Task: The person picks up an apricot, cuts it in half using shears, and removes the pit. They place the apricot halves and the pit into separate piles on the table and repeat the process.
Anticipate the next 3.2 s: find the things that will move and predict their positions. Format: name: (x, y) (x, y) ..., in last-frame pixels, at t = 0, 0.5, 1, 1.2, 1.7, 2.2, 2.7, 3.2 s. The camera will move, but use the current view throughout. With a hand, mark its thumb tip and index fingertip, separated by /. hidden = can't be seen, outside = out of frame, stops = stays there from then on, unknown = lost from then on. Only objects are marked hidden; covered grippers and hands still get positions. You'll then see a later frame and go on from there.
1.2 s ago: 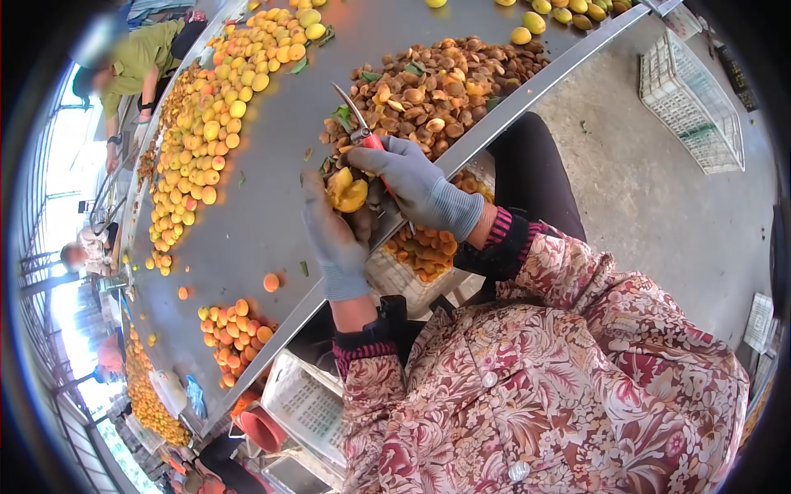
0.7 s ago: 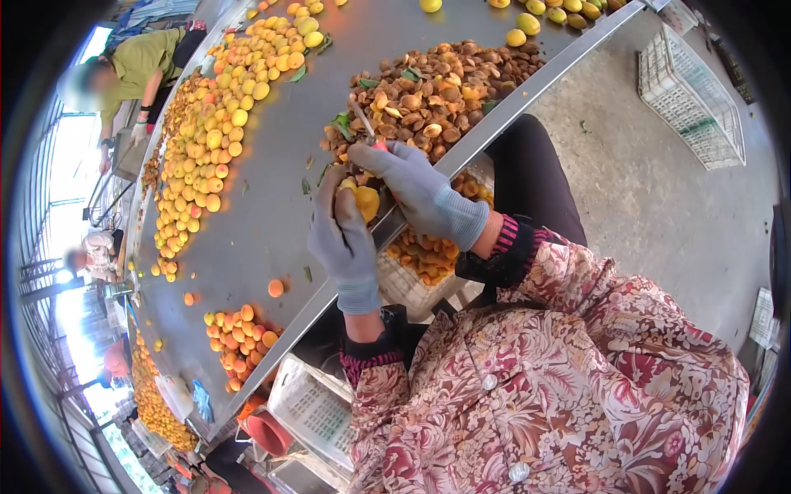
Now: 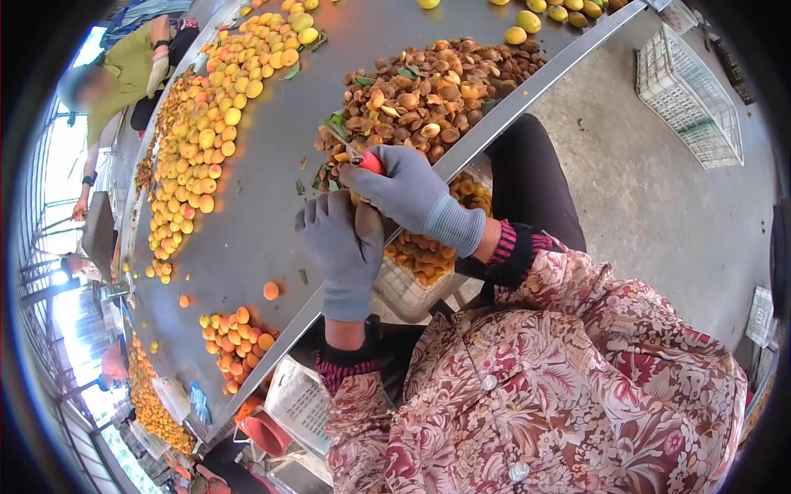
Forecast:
red-handled curved knife: (362, 158) (355, 164) (365, 147) (366, 144) (359, 154) (356, 161) (359, 157) (372, 141)
left hand: (364, 199)/(348, 197) (329, 191)/(350, 179) (317, 173)/(346, 161) (330, 175)/(356, 168) (316, 178)/(333, 167) (329, 188)/(341, 176) (329, 194)/(331, 177) (305, 199)/(309, 181)
right hand: (347, 175)/(363, 187) (346, 178)/(361, 180) (349, 163)/(362, 178) (352, 161)/(362, 174) (342, 172)/(354, 184) (346, 180)/(358, 188) (348, 184)/(354, 188) (353, 160)/(349, 160)

